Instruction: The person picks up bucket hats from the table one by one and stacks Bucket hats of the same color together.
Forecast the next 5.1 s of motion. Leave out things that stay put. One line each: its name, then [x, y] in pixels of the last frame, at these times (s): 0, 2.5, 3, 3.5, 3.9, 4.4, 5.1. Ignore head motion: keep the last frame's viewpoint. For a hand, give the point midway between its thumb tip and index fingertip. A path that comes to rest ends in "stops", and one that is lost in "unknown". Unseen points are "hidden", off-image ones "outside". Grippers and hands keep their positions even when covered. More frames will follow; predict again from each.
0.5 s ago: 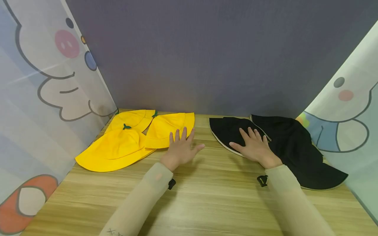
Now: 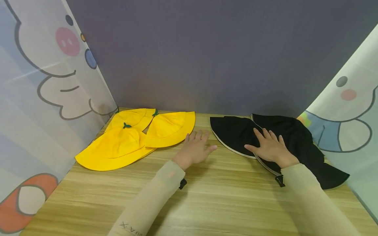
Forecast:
black bucket hat: [313, 165] [294, 165] [291, 172] [288, 174] [276, 167] [254, 164] [227, 158]
left hand: [213, 140] [263, 155] [267, 159] [261, 161] [249, 155] [227, 151] [199, 146]
right hand: [253, 139] [318, 163] unknown

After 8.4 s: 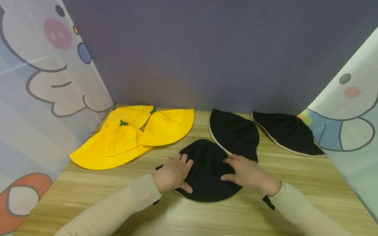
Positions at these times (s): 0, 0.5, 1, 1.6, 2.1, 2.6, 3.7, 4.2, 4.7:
left hand: [189, 182] [189, 182] [189, 182] [190, 182] [190, 182] [190, 180] [204, 121] [207, 123] [208, 126]
right hand: [224, 173] [238, 156] [253, 155] [251, 157] [261, 150] [264, 142] [264, 137] [261, 139] [258, 139]

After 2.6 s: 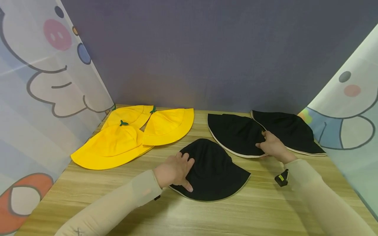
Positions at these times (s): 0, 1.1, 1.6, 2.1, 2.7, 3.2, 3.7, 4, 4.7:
black bucket hat: [236, 134] [235, 132] [233, 136] [231, 139] [228, 134] [221, 134] [217, 136] [212, 140] [205, 157]
left hand: [191, 179] [204, 120] [207, 122] [208, 125] [204, 121] [195, 121] [187, 128] [182, 134] [170, 155]
right hand: [264, 141] [263, 136] [261, 138] [258, 138] [257, 131] [251, 131] [247, 135] [244, 138] [239, 158]

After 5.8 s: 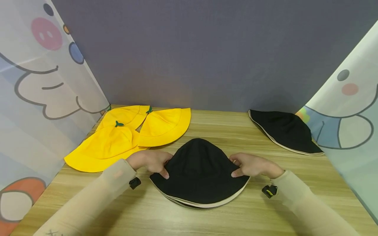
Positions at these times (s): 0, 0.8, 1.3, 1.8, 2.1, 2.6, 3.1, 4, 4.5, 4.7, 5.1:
black bucket hat: [199, 172] [207, 166] [210, 167] stops
black bucket hat: [286, 131] [286, 131] [286, 131] [286, 131] [286, 131] [286, 131] [286, 131] [281, 128] [274, 129] [270, 130] [264, 131]
left hand: [170, 176] [177, 167] [191, 173] [193, 181] stops
right hand: [232, 175] [237, 170] [238, 170] [237, 169] [240, 168] [247, 160] [276, 135] [297, 138] unknown

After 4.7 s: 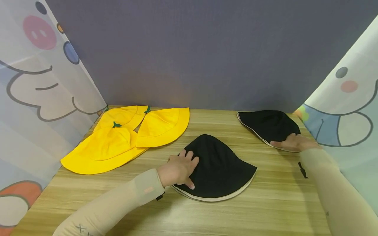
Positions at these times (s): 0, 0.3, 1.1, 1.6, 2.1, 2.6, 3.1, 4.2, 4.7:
black bucket hat: [270, 128] [264, 130] [259, 131] [254, 133] [250, 135] stops
left hand: [195, 178] [194, 179] [195, 179] [195, 179] [194, 179] [212, 149] [218, 129] [229, 126] [229, 121]
right hand: [288, 141] [283, 141] [284, 144] [281, 145] [278, 146] [278, 146] [277, 146] [273, 143] [277, 138]

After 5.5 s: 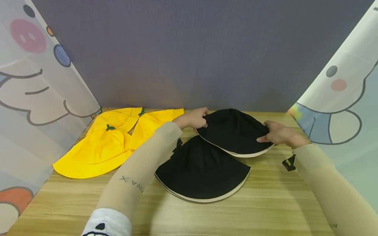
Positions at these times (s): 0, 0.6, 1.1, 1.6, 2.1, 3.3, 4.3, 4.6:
black bucket hat: [233, 132] [220, 137] [210, 143] [202, 153] [200, 162] [201, 165] stops
left hand: [209, 120] [192, 129] [179, 138] [170, 148] [167, 161] [170, 165] [191, 177] [192, 177]
right hand: [263, 134] [249, 138] [240, 145] [235, 157] [233, 166] [228, 168] [228, 165] [216, 171]

